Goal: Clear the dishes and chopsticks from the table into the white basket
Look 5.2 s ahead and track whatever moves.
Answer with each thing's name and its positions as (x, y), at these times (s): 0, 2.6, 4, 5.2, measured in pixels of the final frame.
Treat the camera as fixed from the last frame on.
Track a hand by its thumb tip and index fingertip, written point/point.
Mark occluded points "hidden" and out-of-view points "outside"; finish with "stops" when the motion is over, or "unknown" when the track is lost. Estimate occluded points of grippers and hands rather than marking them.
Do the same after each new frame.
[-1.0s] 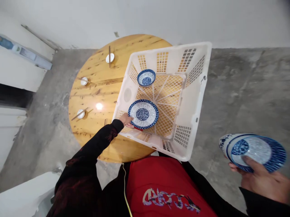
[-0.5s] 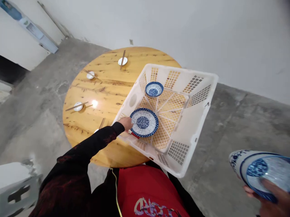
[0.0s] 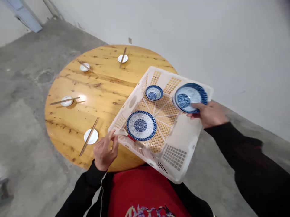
stack of blue-and-white bowls: (189, 98) (161, 90) stops
left hand: (116, 137)/(115, 130) (52, 196)/(61, 190) (9, 130)/(18, 132) (33, 62)/(38, 65)
right hand: (189, 105)/(190, 107) (98, 196)/(106, 187) (31, 121)/(39, 122) (53, 68)/(53, 69)

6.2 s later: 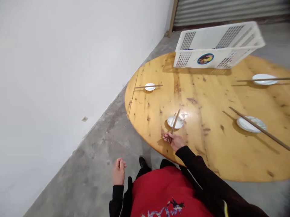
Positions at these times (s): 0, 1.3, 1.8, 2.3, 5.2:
small white saucer: (150, 87) (150, 87) (150, 87) (150, 87) (164, 96)
pair of wooden chopsticks: (174, 125) (188, 134) (181, 134) (181, 111) (272, 120)
pair of wooden chopsticks: (149, 87) (149, 87) (151, 84) hidden (269, 121)
left hand: (123, 159)/(124, 160) (139, 89)/(139, 87) (142, 88)/(142, 89) unknown
right hand: (167, 134)/(168, 134) (171, 141)/(173, 142) (165, 138)/(166, 141) (169, 113)/(167, 117) (264, 130)/(262, 132)

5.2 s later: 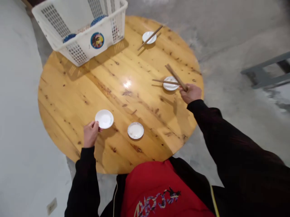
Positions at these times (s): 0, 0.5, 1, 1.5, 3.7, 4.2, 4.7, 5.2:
small white saucer: (104, 119) (136, 130) (136, 130) (135, 131) (179, 81) (175, 80) (177, 81) (179, 81)
pair of wooden chopsticks: (176, 78) (161, 80) (166, 79) (192, 80) hidden hidden (238, 40) (160, 28)
pair of wooden chopsticks: (167, 82) (164, 81) (167, 79) (188, 81) hidden hidden hidden hidden
left hand: (99, 121)/(100, 126) (128, 131)/(129, 138) (128, 132)/(129, 136) (131, 134)/(129, 137) (171, 87)/(169, 88) (168, 88)/(161, 90) unknown
right hand: (180, 90)/(179, 90) (171, 85)/(172, 84) (177, 84)/(178, 83) (182, 86)/(184, 90) unknown

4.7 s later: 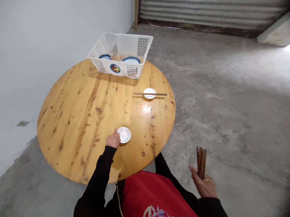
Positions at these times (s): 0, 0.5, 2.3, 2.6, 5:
small white saucer: (124, 135) (125, 137) (125, 137) (125, 137) (150, 97)
pair of wooden chopsticks: (201, 164) (161, 93) (164, 96) (163, 96) (175, 76)
pair of wooden chopsticks: (150, 94) (150, 94) (167, 97) (167, 95) hidden
right hand: (190, 167)/(190, 170) (167, 98)/(168, 99) (156, 104)/(155, 107) (156, 105)/(156, 109) (174, 80)/(177, 87)

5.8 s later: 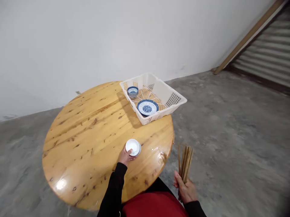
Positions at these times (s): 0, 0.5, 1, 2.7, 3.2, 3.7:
small white saucer: (132, 147) (134, 150) (159, 149) (148, 133) stops
small white saucer: (135, 149) (141, 149) (174, 143) (152, 123) stops
pair of wooden chopsticks: (185, 166) (194, 152) (217, 125) (161, 103) (161, 102) hidden
left hand: (134, 148)/(129, 144) (138, 150)/(131, 149) (168, 148)/(155, 150) (151, 129)/(144, 134) stops
right hand: (174, 170)/(175, 181) (189, 159)/(189, 167) (217, 133)/(221, 142) (161, 106)/(164, 108) (162, 106)/(163, 104) unknown

